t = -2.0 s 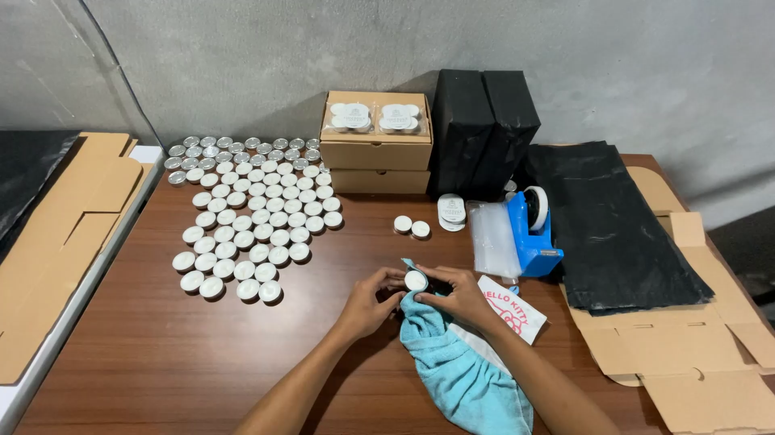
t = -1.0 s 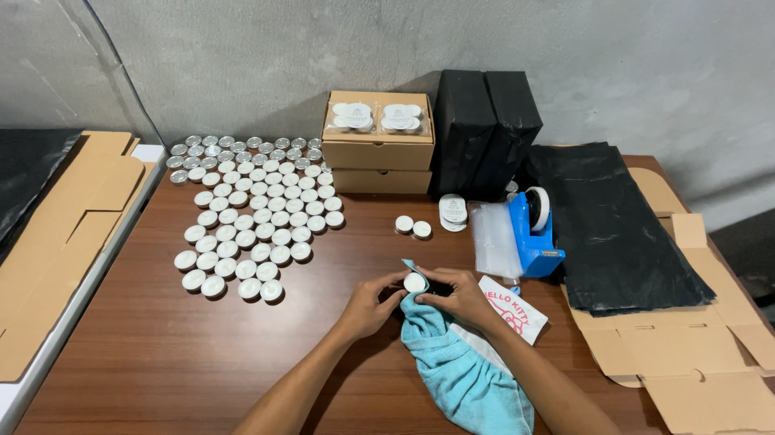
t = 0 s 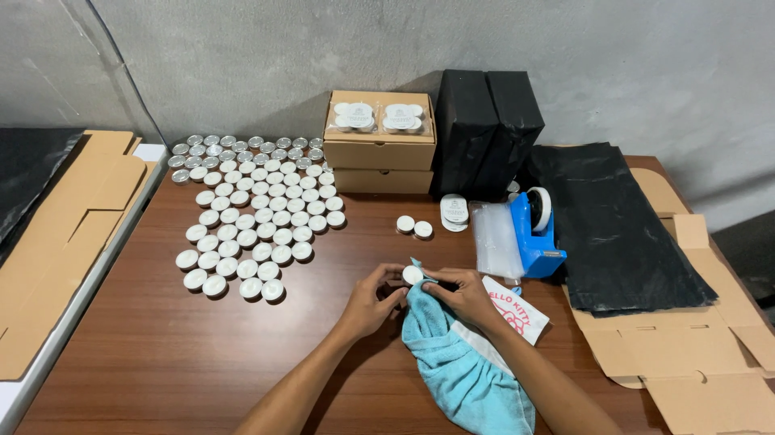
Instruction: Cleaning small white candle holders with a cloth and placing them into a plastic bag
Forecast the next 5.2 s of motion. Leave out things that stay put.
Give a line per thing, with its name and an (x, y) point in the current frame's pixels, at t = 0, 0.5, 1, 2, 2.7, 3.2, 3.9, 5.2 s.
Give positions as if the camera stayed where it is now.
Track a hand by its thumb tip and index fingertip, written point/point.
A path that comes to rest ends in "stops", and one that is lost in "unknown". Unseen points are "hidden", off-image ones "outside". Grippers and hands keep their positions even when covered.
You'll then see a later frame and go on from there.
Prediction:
small white tealight candle: (413, 275) (413, 283) (413, 282) (414, 283) (400, 273) (399, 269) (416, 242) (416, 242)
small white tealight candle: (303, 251) (303, 251) (303, 251) (303, 251) (303, 251) (303, 251) (304, 248) (411, 278)
left hand: (408, 288)/(407, 268) (411, 295)/(414, 268) (410, 294)/(409, 267) (410, 294)/(411, 270) (399, 284)/(393, 262) (398, 290)/(388, 285) (326, 259)/(310, 261) (409, 291)/(403, 265)

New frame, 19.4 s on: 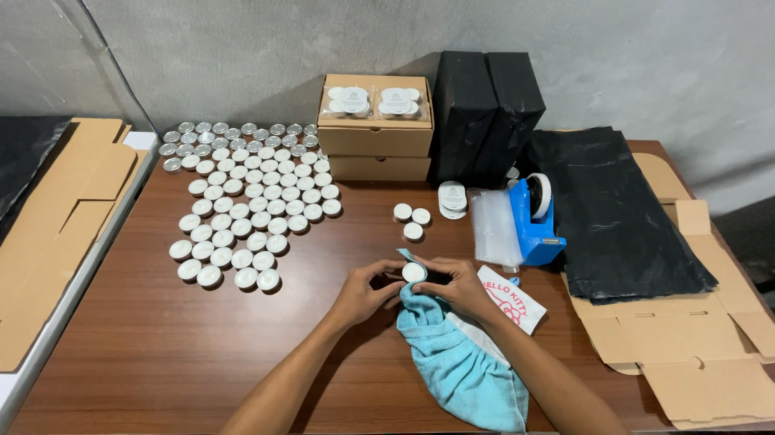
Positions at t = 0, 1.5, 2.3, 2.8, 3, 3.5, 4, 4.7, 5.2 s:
right hand: (409, 288)/(408, 258) (410, 293)/(407, 259) (414, 288)/(408, 258) (412, 288)/(408, 260) (416, 281)/(411, 266) stops

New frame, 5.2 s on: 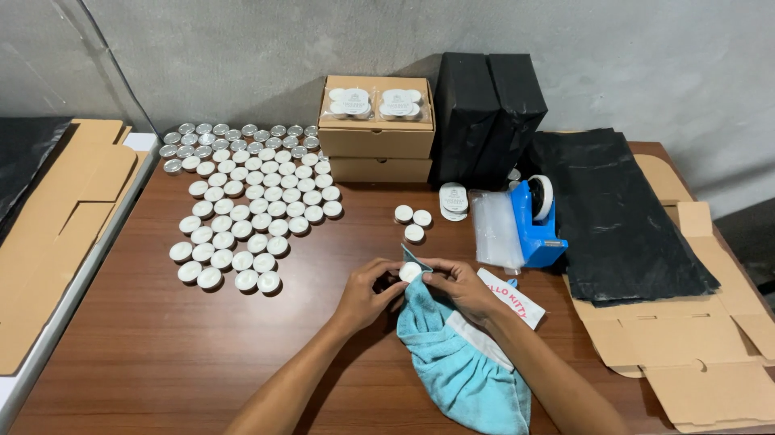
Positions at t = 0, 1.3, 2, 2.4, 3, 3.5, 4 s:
light blue Hello Kitty cloth: (463, 353) (460, 353) (458, 349) (457, 349) (458, 348) (464, 352) (487, 360)
small white tealight candle: (409, 272) (408, 272) (388, 258) (385, 241) (402, 227) stops
left hand: (407, 283)/(406, 263) (405, 283)/(403, 265) (387, 269)/(378, 255) (381, 250)/(375, 237) (400, 237)/(390, 227) (374, 267)/(368, 259) (368, 268)/(366, 258)
right hand: (417, 276)/(410, 258) (415, 279)/(409, 262) (418, 270)/(418, 261) (410, 281)/(409, 271) (412, 281)/(410, 270) (430, 283)/(412, 277) (437, 360)/(442, 326)

